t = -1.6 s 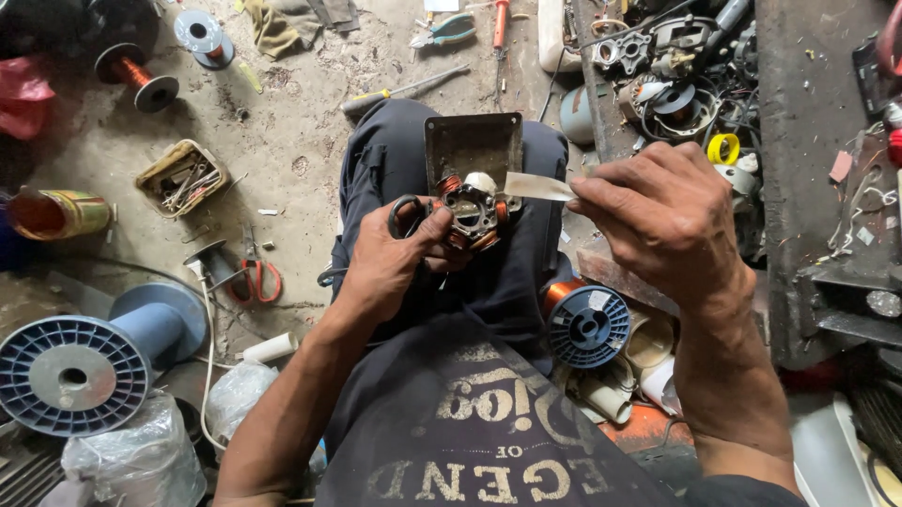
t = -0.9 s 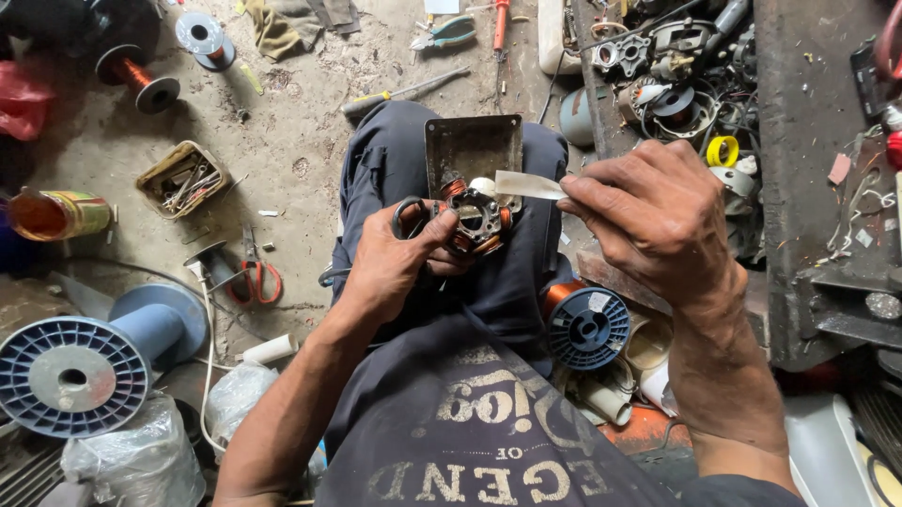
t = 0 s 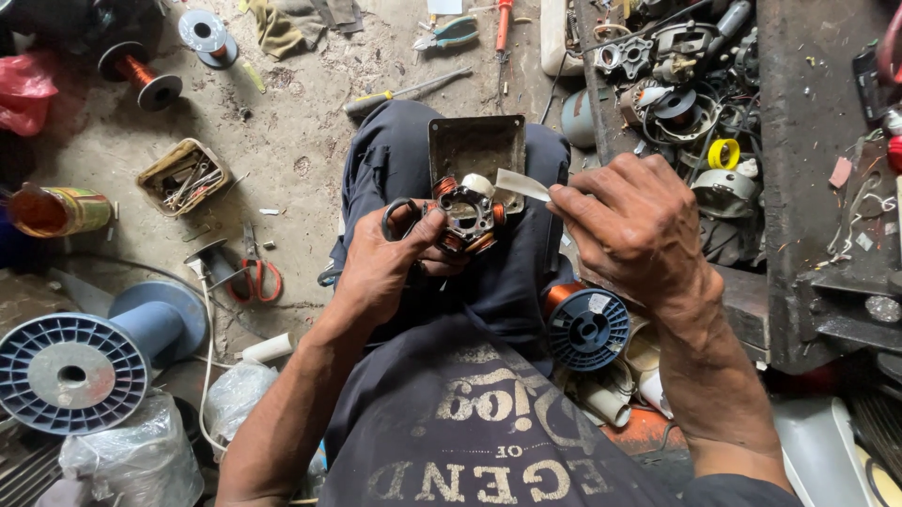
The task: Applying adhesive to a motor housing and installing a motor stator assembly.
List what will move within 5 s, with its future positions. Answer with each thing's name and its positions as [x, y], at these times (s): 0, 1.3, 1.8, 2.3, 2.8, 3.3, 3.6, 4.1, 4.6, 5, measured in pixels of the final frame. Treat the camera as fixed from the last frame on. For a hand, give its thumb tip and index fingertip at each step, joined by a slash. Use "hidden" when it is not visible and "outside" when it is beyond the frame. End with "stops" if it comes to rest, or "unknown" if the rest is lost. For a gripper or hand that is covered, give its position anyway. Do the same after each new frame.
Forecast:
motor stator with copper coils and cable: [465, 214] [443, 198] [443, 198] [436, 198] [464, 211] stops
translucent plastic applicator strip: [524, 184] [492, 185] [490, 199] [502, 194] [523, 184] [523, 183] [519, 184] [528, 184] stops
left hand: [436, 216]/[444, 215] [414, 189]/[422, 197] [413, 190]/[422, 194] [409, 188]/[417, 194] [439, 203]/[440, 201] [450, 219]/[455, 210] [450, 220]/[455, 208] [448, 219]/[454, 207] stops
right hand: [562, 201]/[553, 191] [512, 177]/[516, 184] [500, 191]/[507, 198] [522, 192]/[527, 192] [558, 189]/[556, 189] [559, 192]/[561, 187] [554, 192]/[556, 188] [564, 190]/[558, 187] stops

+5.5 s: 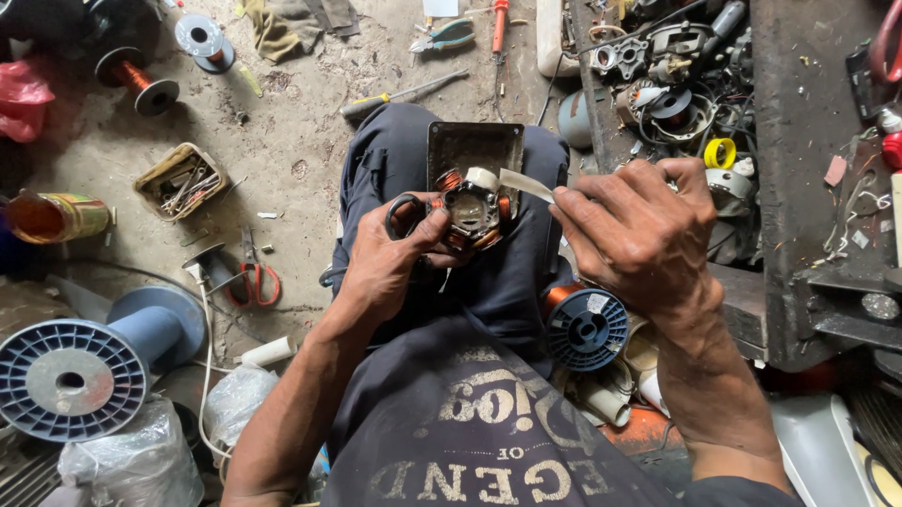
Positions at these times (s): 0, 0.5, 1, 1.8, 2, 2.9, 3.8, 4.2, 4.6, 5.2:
motor stator with copper coils and cable: [469, 210] [461, 204] [458, 200] [460, 199] [460, 200] [459, 200] [459, 201] [459, 202] [445, 196] [471, 210]
translucent plastic applicator strip: [527, 183] [517, 195] [517, 184] [517, 184] [515, 181] [513, 188] [503, 197] [496, 193] [496, 198] [532, 181]
left hand: [441, 215]/[448, 203] [434, 203]/[438, 199] [429, 198]/[434, 193] [433, 197]/[437, 193] [438, 191]/[437, 189] [435, 192]/[437, 188] [434, 192]/[438, 189] [437, 194]/[440, 191] [410, 191]/[418, 189] [443, 202]/[446, 198]
right hand: [554, 194]/[555, 194] [529, 197]/[530, 183] [516, 117]/[508, 113] [517, 129]/[518, 104] [523, 190]/[525, 165] [551, 178]/[546, 188] [523, 190]/[518, 193] [494, 192]/[494, 200] [501, 194]/[501, 194] [565, 191]/[562, 184]

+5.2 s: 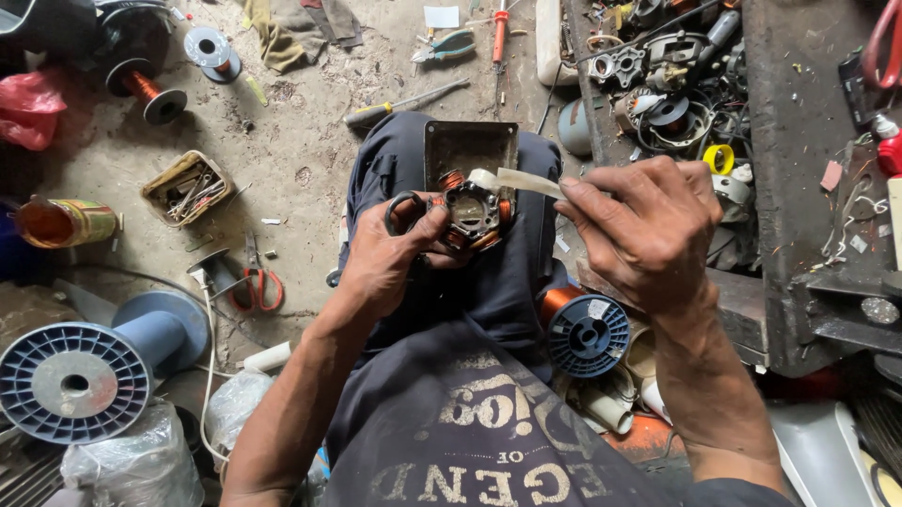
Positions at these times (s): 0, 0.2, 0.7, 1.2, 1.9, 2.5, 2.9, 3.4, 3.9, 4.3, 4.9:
motor stator with copper coils and cable: [471, 211] [469, 210] [469, 208] [471, 208] [472, 212] [473, 213] [472, 212] [466, 208] [456, 197] [456, 192] [452, 191]
translucent plastic applicator strip: [530, 182] [532, 180] [531, 185] [531, 186] [520, 184] [511, 184] [512, 182] [520, 168] [510, 197] [500, 198] [515, 190]
left hand: [444, 204]/[447, 200] [442, 202]/[446, 197] [437, 211]/[447, 205] [439, 208]/[447, 208] [441, 210]/[449, 208] [443, 210]/[448, 208] [443, 211]/[450, 208] [437, 202]/[441, 204] [427, 189]/[434, 190] [426, 183]/[436, 189] [417, 182]/[427, 189]
right hand: [563, 192]/[560, 185] [566, 195]/[565, 187] [565, 203]/[568, 193] [561, 207]/[566, 195] [554, 203]/[556, 192] [545, 200]/[544, 190] [546, 198]/[545, 188] [552, 183]/[551, 176] [524, 195]/[528, 195] [498, 184]/[499, 186] [496, 201]/[501, 201]

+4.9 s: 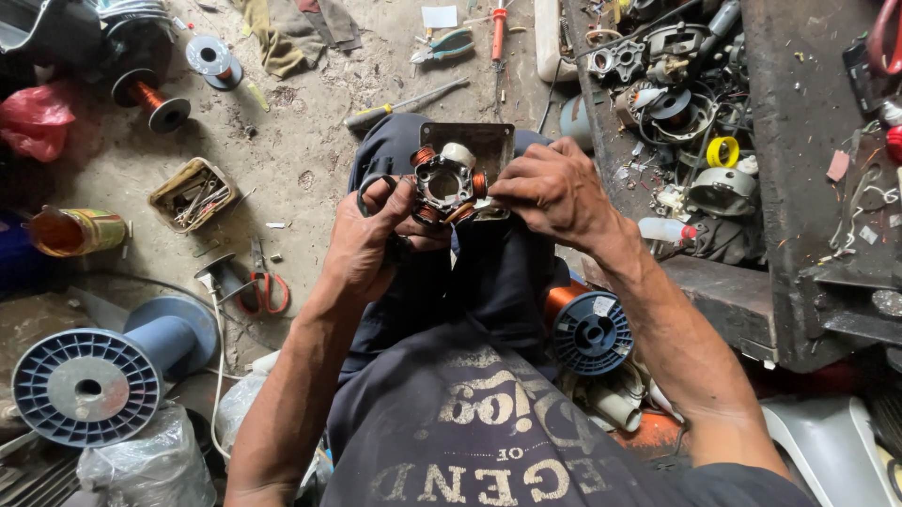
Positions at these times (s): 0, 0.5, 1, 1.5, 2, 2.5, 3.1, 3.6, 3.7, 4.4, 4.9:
motor stator with copper coils and cable: [447, 184] [451, 191] [464, 197] [462, 195] [469, 203] [472, 209] [473, 210] [473, 208] [473, 208] [465, 203] [484, 217]
translucent plastic applicator strip: [511, 182] [524, 174] [519, 167] [530, 164] [518, 168] [505, 171] [487, 172] [512, 167] [514, 167] [518, 190] [521, 193]
left hand: [411, 176]/[423, 183] [417, 184]/[426, 188] [427, 202]/[442, 197] [423, 201]/[441, 196] [438, 208]/[445, 198] [446, 218]/[451, 199] [454, 224]/[452, 201] [451, 220]/[454, 197] [450, 219]/[453, 198] [447, 204]/[440, 190] [473, 254]/[480, 220]
right hand: [494, 194]/[499, 194] [549, 181]/[548, 173] [551, 176]/[552, 165] [562, 179]/[564, 164] [551, 179]/[554, 168] [541, 169]/[539, 166] [525, 162]/[527, 172] [547, 169]/[545, 168] [551, 168]/[548, 172] [519, 187]/[522, 166] [490, 230]/[484, 244]

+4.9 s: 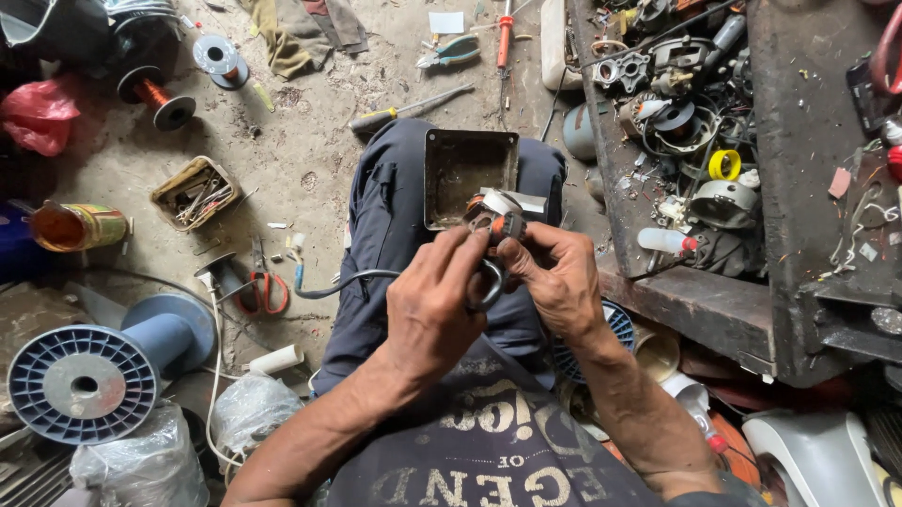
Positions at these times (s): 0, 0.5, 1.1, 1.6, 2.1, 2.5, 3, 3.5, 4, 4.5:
motor stator with copper coils and cable: [492, 225] [484, 217] [476, 221] [440, 201] [438, 196] [439, 194] [437, 195] [434, 199] [458, 204] [465, 207]
translucent plastic applicator strip: [527, 203] [527, 203] [527, 203] [503, 195] [502, 179] [489, 204] [480, 197] [485, 208] [523, 197] [524, 196]
left hand: [479, 261]/[488, 228] [513, 303]/[491, 240] [460, 224]/[477, 226] [414, 208]/[426, 205] [411, 201]/[424, 202] [410, 196]/[425, 196] [409, 196]/[424, 198] [400, 201]/[418, 205] [429, 210]/[441, 210] [441, 207]/[451, 212]
right hand: [498, 238]/[491, 251] [511, 231]/[492, 224] [516, 243]/[497, 241] [523, 206]/[524, 187] [532, 187]/[527, 185] [511, 210]/[506, 213] [503, 197]/[501, 206] [499, 204]/[501, 204] [559, 212]/[551, 205] [561, 211]/[554, 208]

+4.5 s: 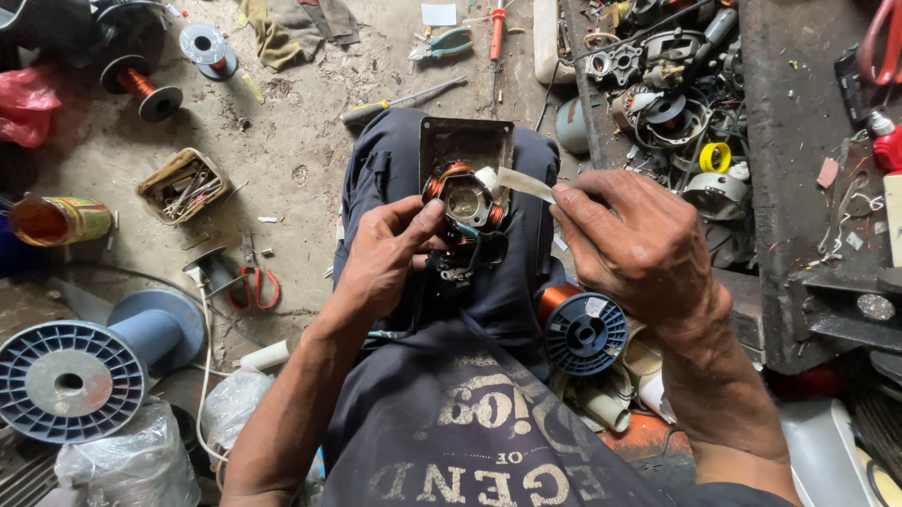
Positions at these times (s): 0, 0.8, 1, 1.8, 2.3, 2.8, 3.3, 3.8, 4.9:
motor stator with copper coils and cable: [464, 199] [472, 203] [469, 202] [440, 188] [435, 186] [435, 187] [442, 190] [453, 193] [454, 190]
translucent plastic applicator strip: [526, 184] [516, 184] [518, 181] [495, 160] [480, 178] [483, 200] [524, 173] [518, 180] [500, 183]
left hand: [440, 199]/[450, 204] [450, 202]/[454, 213] [448, 201]/[452, 213] [410, 191]/[424, 192] [403, 186]/[420, 194] [400, 187]/[419, 194] [407, 193]/[426, 198] [419, 196]/[438, 203] [420, 176]/[442, 202]
right hand: [562, 201]/[556, 197] [542, 199]/[545, 199] [543, 197]/[546, 202] [520, 164]/[521, 165] [490, 171]/[488, 173] [499, 194]/[496, 198] [548, 186]/[549, 174] [553, 184]/[553, 187] [524, 209]/[529, 211]

